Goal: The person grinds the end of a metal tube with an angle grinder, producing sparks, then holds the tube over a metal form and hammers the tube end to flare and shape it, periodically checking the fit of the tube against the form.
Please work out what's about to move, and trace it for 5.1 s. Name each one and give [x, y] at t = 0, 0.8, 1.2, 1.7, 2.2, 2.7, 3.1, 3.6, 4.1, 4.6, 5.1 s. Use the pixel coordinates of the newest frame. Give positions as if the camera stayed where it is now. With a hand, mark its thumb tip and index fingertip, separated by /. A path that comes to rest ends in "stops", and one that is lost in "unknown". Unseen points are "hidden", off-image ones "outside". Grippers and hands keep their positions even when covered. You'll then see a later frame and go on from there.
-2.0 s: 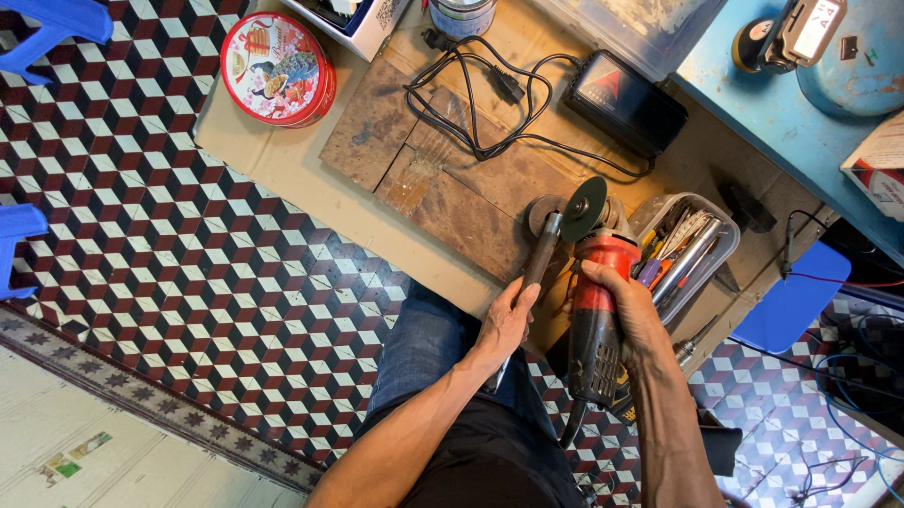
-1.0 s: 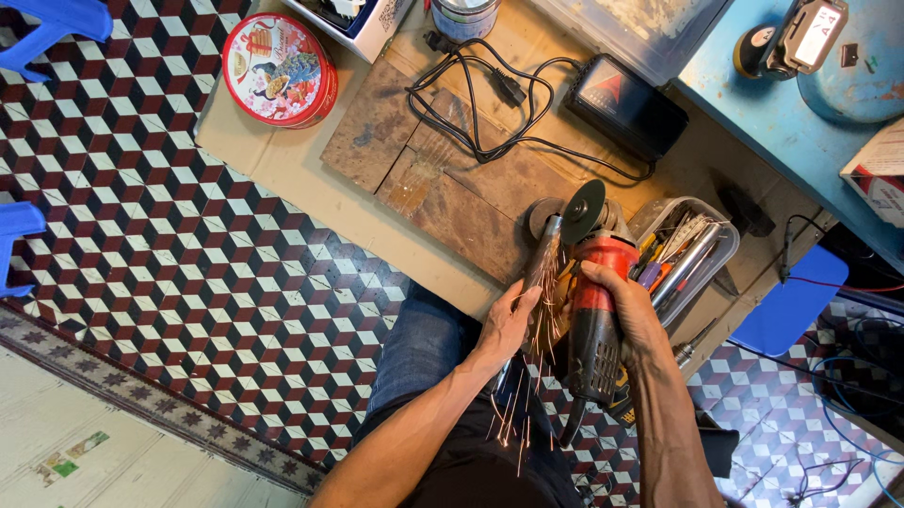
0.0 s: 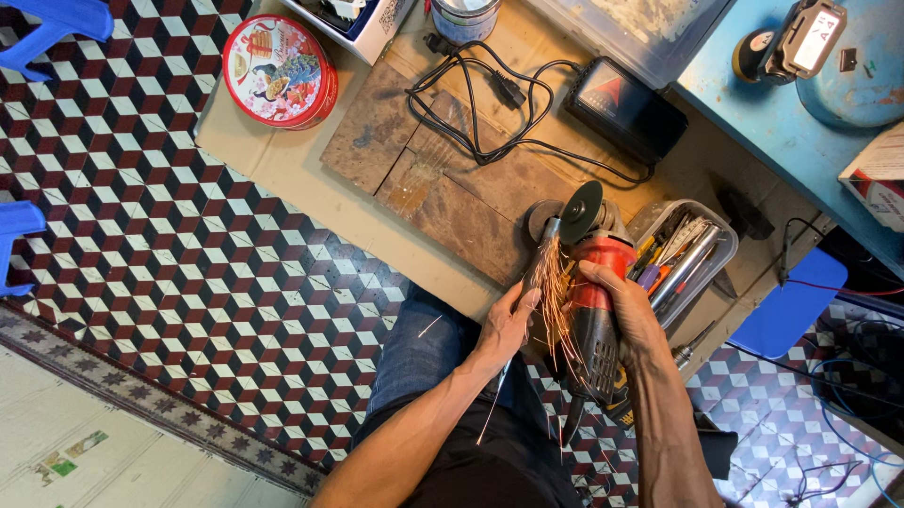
red and black angle grinder: [599, 294] [599, 293] [631, 309] [642, 340] [609, 312] [594, 300] [592, 297] [591, 296] [592, 295] [592, 296] [607, 296]
left hand: [534, 292]/[536, 282] [535, 291]/[536, 281] [529, 290]/[534, 301] [524, 287]/[533, 299] [529, 291]/[531, 305] [530, 291]/[531, 302] [530, 291]/[531, 303] [531, 290]/[526, 298] [532, 289]/[514, 285] [531, 293]/[533, 300] [528, 290]/[531, 305]
right hand: [588, 267]/[580, 283] [586, 266]/[580, 280] [631, 277]/[612, 283] [649, 314]/[628, 315] [608, 284]/[592, 293] [590, 274]/[579, 285] [587, 271]/[577, 283] [584, 271]/[576, 282] [583, 268]/[574, 282] [584, 271]/[578, 283] [607, 266]/[593, 278]

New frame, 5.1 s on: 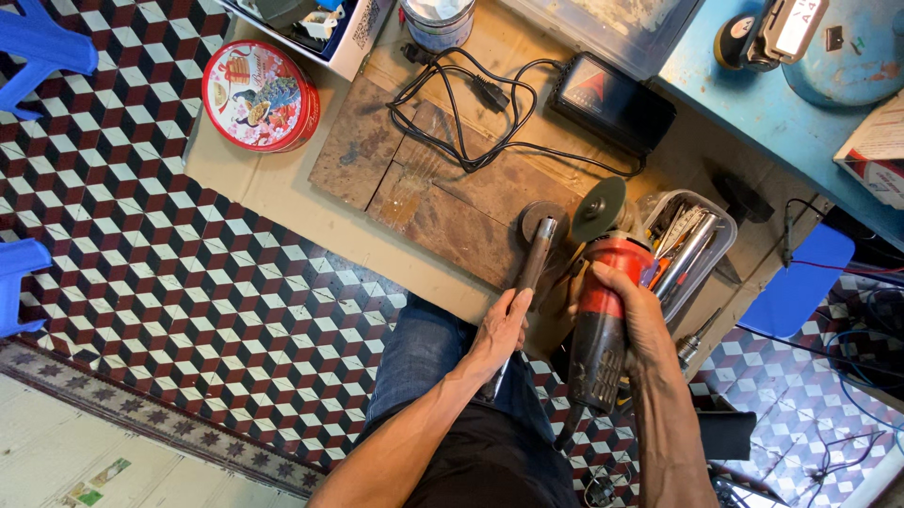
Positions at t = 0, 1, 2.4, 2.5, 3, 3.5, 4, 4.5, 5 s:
red and black angle grinder: [606, 296] [707, 403] [786, 311] [783, 295] [793, 318] [800, 346] [774, 280] [782, 286] [785, 280]
metal tube: [517, 308] [457, 204] stops
left hand: [527, 293]/[531, 308] [592, 454]/[626, 388] [726, 437]/[729, 390] [673, 411]/[668, 371] [662, 421]/[658, 381] [687, 487]/[676, 449] [687, 344]/[689, 317] [696, 331]/[694, 307] [677, 343]/[682, 319]
right hand: [603, 266]/[591, 278] [741, 385]/[713, 375] [770, 310]/[776, 319] [772, 290]/[780, 299] [782, 317]/[786, 314] [784, 350]/[786, 345] [764, 273]/[797, 276] [759, 304]/[806, 303] [673, 400]/[659, 395]

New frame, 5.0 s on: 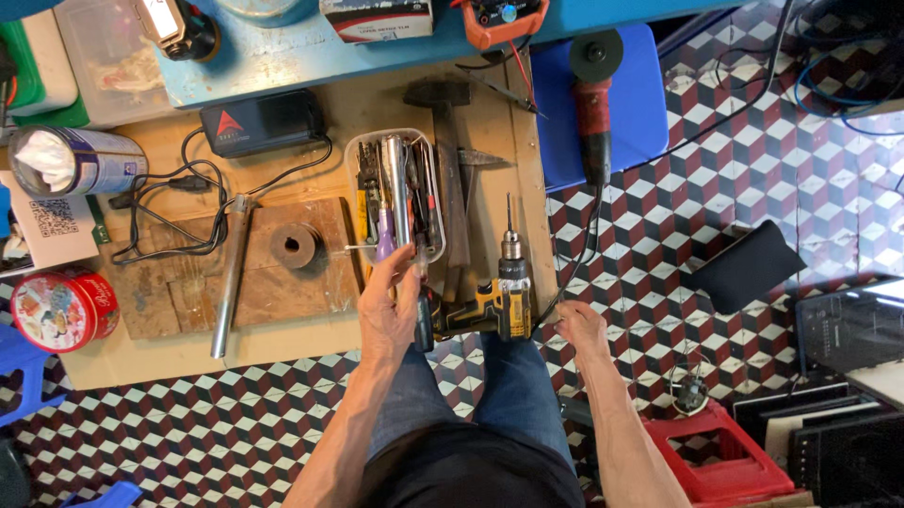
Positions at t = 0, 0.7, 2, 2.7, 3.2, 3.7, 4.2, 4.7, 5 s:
metal tube: [232, 277] [233, 277] [229, 290] [240, 289] [251, 295] [242, 301] [241, 287] [212, 288] [170, 307]
pointed hammer with wooden handle: [463, 205] [463, 205] [463, 205] [463, 205] [471, 207] [483, 214] [441, 220] [321, 285] [307, 284]
round metal form with center hole: [294, 246] [294, 246] [294, 246] [294, 246] [294, 246] [294, 246] [294, 246] [294, 246] [259, 260]
left hand: [412, 270]/[406, 246] [246, 268]/[217, 254] [229, 291]/[241, 288] [244, 276]/[253, 288] [255, 284]/[264, 294] [245, 288]/[254, 297] [249, 279]/[258, 265] [211, 279]/[228, 267] [166, 298]/[183, 290]
right hand: [553, 294]/[551, 296] [513, 399]/[529, 386] [440, 278]/[456, 273] [470, 217]/[481, 215] [472, 202]/[479, 204] [484, 183]/[494, 191] [455, 236]/[471, 238] [326, 273]/[340, 270] [318, 282]/[331, 276]

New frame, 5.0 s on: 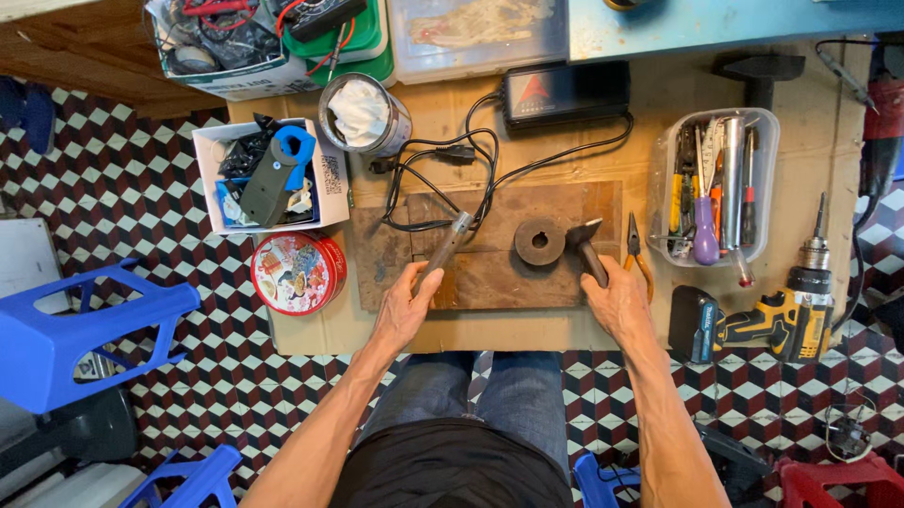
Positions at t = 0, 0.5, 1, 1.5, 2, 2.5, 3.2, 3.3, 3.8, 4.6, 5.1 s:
metal tube: [420, 281] [458, 287] [467, 284] [474, 290] [478, 293] [483, 295] [483, 298] [484, 299] [484, 301] [478, 304] [476, 296]
pointed hammer with wooden handle: [596, 272] [592, 267] [590, 281] [607, 287] [580, 273] [596, 279] [568, 274] [569, 267] [565, 274] [584, 279] [585, 288]
left hand: [438, 272]/[434, 265] [482, 279]/[475, 265] [495, 281]/[493, 247] [499, 285]/[500, 248] [505, 289]/[501, 255] [503, 280]/[502, 278] [500, 276]/[507, 297] [501, 276]/[506, 295] [504, 282]/[504, 287] [510, 289]/[503, 278] [500, 274]/[498, 294]
right hand: [587, 271]/[592, 267] [579, 264]/[590, 253] [579, 280]/[603, 256] [580, 280]/[605, 258] [565, 270]/[581, 260] [585, 275]/[595, 277] [568, 268]/[579, 271] [556, 268]/[568, 271] [560, 268]/[579, 267] [574, 284]/[592, 278] [578, 288]/[591, 289]

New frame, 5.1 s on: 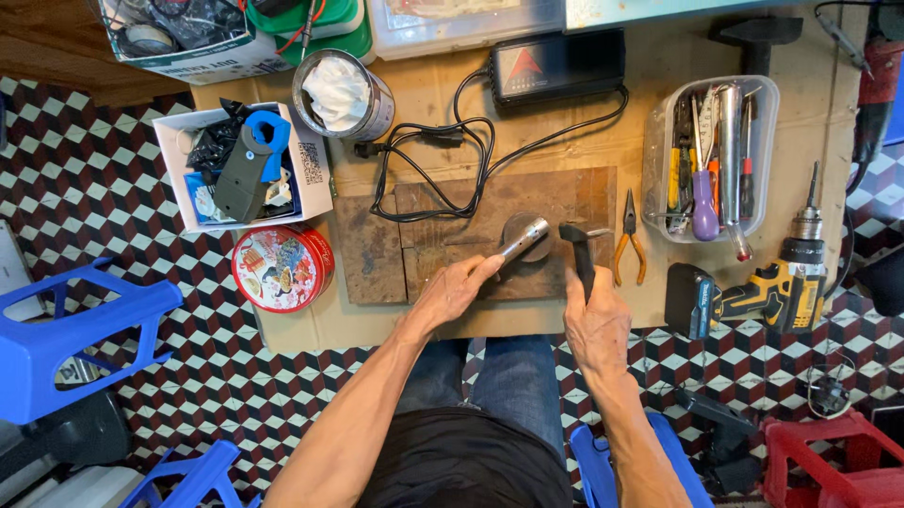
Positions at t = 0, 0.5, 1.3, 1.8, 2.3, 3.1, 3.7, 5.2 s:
metal tube: [470, 284] [476, 279] [478, 290] [497, 303] [485, 323] [470, 287] [473, 294] [487, 300]
pointed hammer with wooden handle: [585, 272] [595, 269] [587, 280] [602, 318] [551, 327] [611, 271] [598, 260] [588, 271]
left hand: [495, 260]/[493, 280] [488, 252]/[495, 292] [495, 269]/[501, 285] [507, 318]/[509, 282] [501, 316]/[499, 281] [510, 276]/[495, 261] [508, 279]/[491, 269] [514, 280]/[496, 275]
right hand: [576, 272]/[588, 271] [571, 256]/[586, 253] [567, 263]/[570, 268] [544, 333]/[530, 288] [503, 351]/[497, 302] [591, 263]/[598, 260] [578, 269]/[596, 252] [561, 274]/[570, 284]

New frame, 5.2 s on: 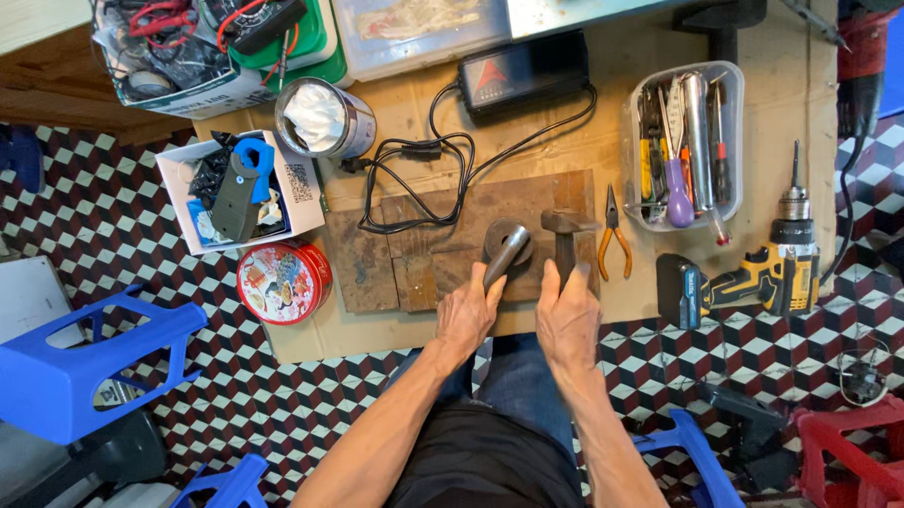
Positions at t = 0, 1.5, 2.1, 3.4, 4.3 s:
metal tube: [475, 301] [535, 148] [538, 155] [457, 301] [470, 311]
pointed hammer with wooden handle: [565, 265] [560, 243] [560, 243] [559, 230] [550, 282]
left hand: [499, 279]/[483, 275] [535, 137]/[544, 73] [529, 140]/[544, 79] [492, 282]/[482, 260] [503, 283]/[488, 264]
right hand: [542, 270]/[553, 279] [528, 129]/[553, 92] [510, 137]/[551, 113] [552, 239]/[576, 212] [549, 272]/[561, 270]

